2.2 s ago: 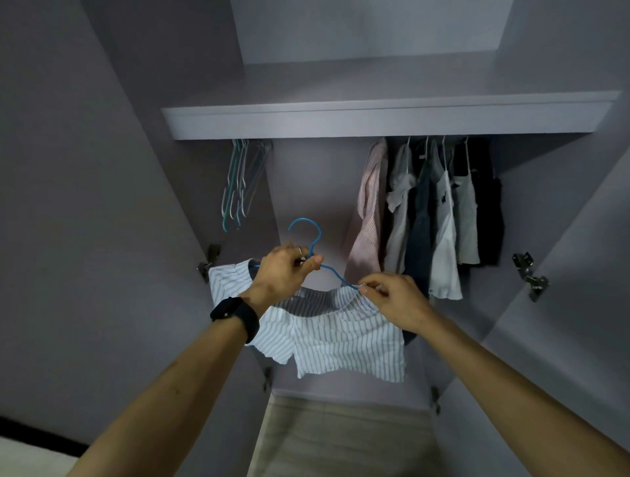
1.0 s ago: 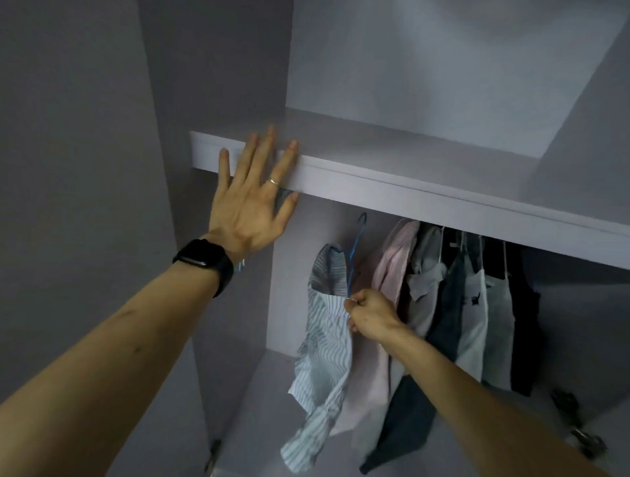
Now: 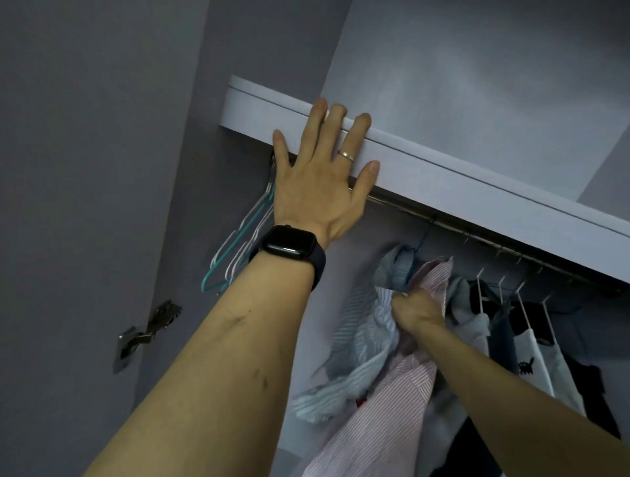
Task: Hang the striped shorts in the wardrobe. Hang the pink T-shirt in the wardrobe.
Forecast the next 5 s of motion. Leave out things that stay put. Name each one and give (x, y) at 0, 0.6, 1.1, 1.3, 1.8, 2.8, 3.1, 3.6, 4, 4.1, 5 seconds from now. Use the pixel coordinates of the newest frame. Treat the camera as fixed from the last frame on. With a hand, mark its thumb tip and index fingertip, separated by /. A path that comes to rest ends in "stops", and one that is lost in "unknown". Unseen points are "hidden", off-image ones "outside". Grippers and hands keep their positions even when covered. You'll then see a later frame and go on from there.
blue-and-white striped garment: (364, 339) (433, 313) stops
blue hanger: (414, 258) (454, 248) (454, 248) (454, 248) hidden hidden hidden hidden hidden hidden hidden
left hand: (369, 158)/(360, 110) (364, 170)/(362, 111) outside outside outside unknown
right hand: (399, 294)/(404, 303) (485, 376)/(480, 356) outside outside outside unknown

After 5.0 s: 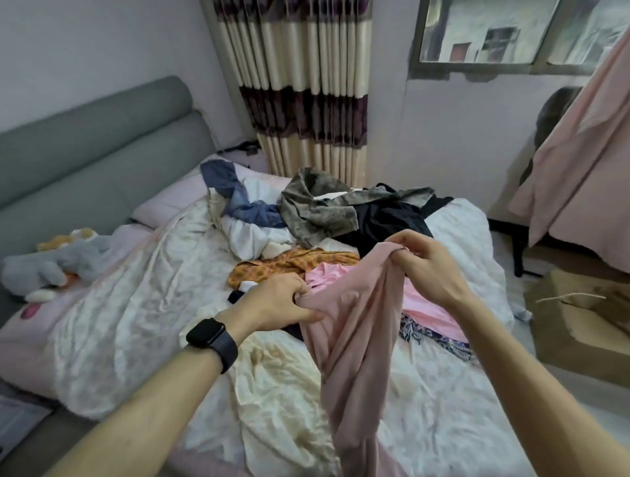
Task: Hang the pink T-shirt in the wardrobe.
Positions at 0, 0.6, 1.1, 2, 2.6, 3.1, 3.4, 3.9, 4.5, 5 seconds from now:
pale pink printed T-shirt: (359, 344) (193, 270) (83, 335) outside hidden hidden hidden hidden hidden hidden
left hand: (325, 316)/(307, 308) (26, 209)/outside outside unknown
right hand: (395, 254)/(379, 250) (187, 117)/(160, 106) (69, 147)/(37, 148) unknown

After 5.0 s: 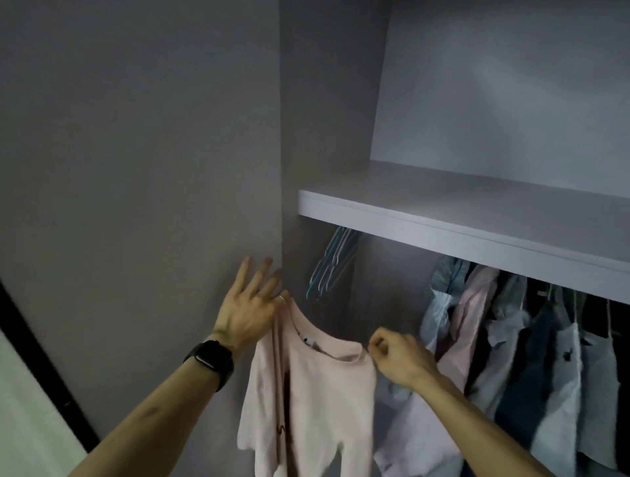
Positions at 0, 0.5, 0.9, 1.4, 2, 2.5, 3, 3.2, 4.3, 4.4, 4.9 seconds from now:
pale pink printed T-shirt: (313, 398) (256, 365) (250, 378) (259, 377) (293, 443) outside outside outside (385, 475) (380, 465) (368, 433)
white hanger with metal hook: (346, 258) (346, 258) (336, 254) (375, 279) (374, 352) (385, 385) (438, 442) (453, 438) (416, 363) (407, 364) (435, 394)
left hand: (270, 305)/(282, 292) (260, 281)/(262, 275) (262, 285)/(269, 269) (255, 290)/(256, 289) (302, 375)/(316, 342) (346, 396)/(362, 385) (361, 417)/(392, 414) (361, 427)/(411, 422) (387, 341)/(396, 343) (392, 332)/(401, 335) (343, 303)/(344, 309)
right hand: (369, 344)/(372, 344) (321, 269)/(339, 269) (334, 261)/(343, 267) (381, 299)/(378, 314) (412, 418)/(425, 476) outside (470, 432)/(452, 437) (494, 400)/(464, 414) (441, 364)/(439, 368) (426, 362)/(422, 365) (452, 377)/(455, 402)

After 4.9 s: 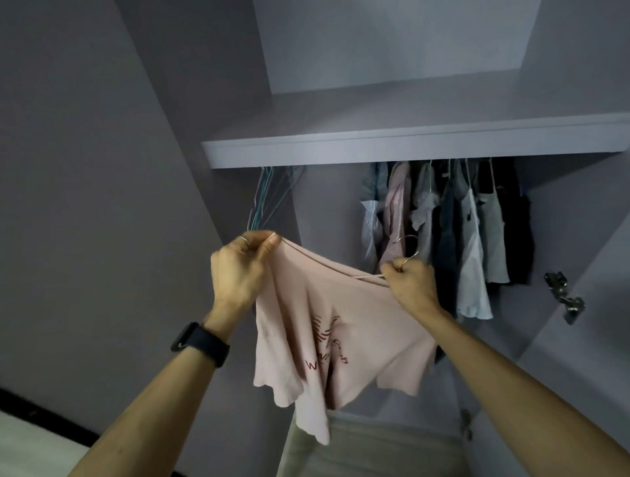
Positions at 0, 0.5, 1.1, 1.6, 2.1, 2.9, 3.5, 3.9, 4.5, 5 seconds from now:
pale pink printed T-shirt: (330, 329) (368, 317) (344, 324) (343, 320) (354, 336) (327, 344) (342, 327) (339, 328) (329, 348) (322, 349)
white hanger with metal hook: (374, 280) (363, 222) (352, 234) (354, 243) (357, 259) (324, 268) (308, 258) (317, 268) (321, 274) (298, 273)
left hand: (275, 234)/(277, 239) (313, 228)/(314, 226) (321, 250)/(321, 241) (321, 250)/(325, 241) (346, 264)/(346, 250) (330, 255)/(324, 265) (312, 240)/(306, 251) (320, 251)/(314, 260) (329, 262)/(322, 271) (301, 256)/(299, 267)
right hand: (387, 265)/(393, 282) (347, 188)/(373, 213) (340, 203)/(362, 230) (345, 209)/(356, 236) (349, 227)/(357, 258) (381, 272)/(377, 273) (401, 283)/(407, 273) (433, 258)/(424, 257) (369, 250)/(369, 248) (403, 304)/(405, 301)

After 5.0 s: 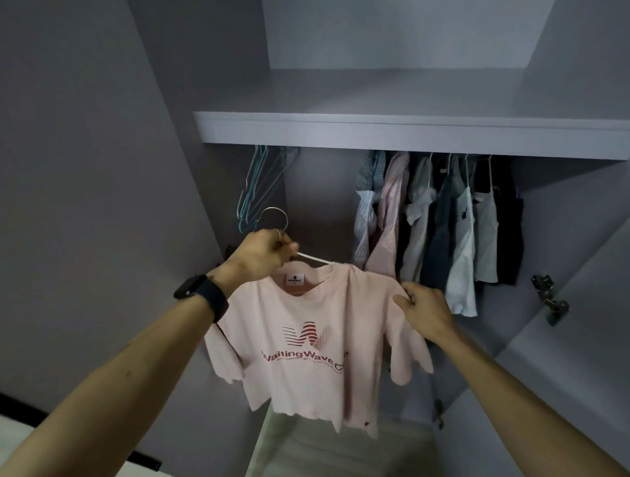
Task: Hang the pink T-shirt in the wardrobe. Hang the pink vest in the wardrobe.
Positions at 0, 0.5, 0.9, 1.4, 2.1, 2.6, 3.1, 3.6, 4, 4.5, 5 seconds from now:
pale pink printed T-shirt: (310, 339) (308, 340) (314, 346) (322, 349) (311, 277) (319, 251) (329, 236) (349, 248) (348, 245) (353, 244) (353, 244)
white hanger with metal hook: (290, 261) (304, 267) (304, 276) (311, 267) (310, 211) (337, 184) (345, 166) (381, 171) (364, 176) (365, 169) (365, 169)
left hand: (295, 243)/(292, 254) (309, 252)/(305, 261) (311, 262)/(301, 272) (313, 251)/(310, 250) (270, 142)/(257, 108) (274, 140)/(258, 107) (272, 139)/(255, 107) (274, 140)/(256, 106) (274, 143)/(256, 111) (282, 152)/(260, 114) (361, 292)/(354, 254)
right hand: (394, 298)/(395, 295) (360, 278)/(358, 265) (358, 285)/(357, 279) (355, 286)/(351, 290) (321, 232)/(315, 236) (337, 203)/(340, 200) (341, 182)/(347, 182) (374, 188)/(381, 188) (358, 194)/(370, 192) (352, 218)/(357, 202) (434, 303)/(431, 287)

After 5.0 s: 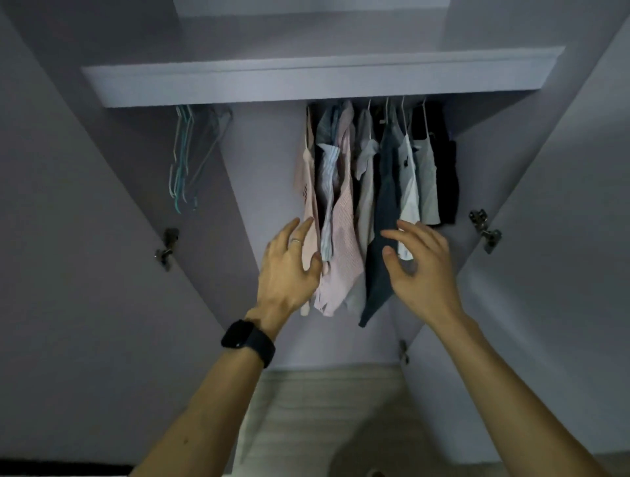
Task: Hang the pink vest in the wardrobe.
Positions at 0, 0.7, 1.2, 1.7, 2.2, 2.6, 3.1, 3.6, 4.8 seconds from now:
left hand: (316, 252)/(305, 215) (418, 342)/(432, 316) outside outside outside outside outside outside outside
right hand: (387, 251)/(383, 235) (488, 421)/(492, 413) outside outside outside outside outside outside outside

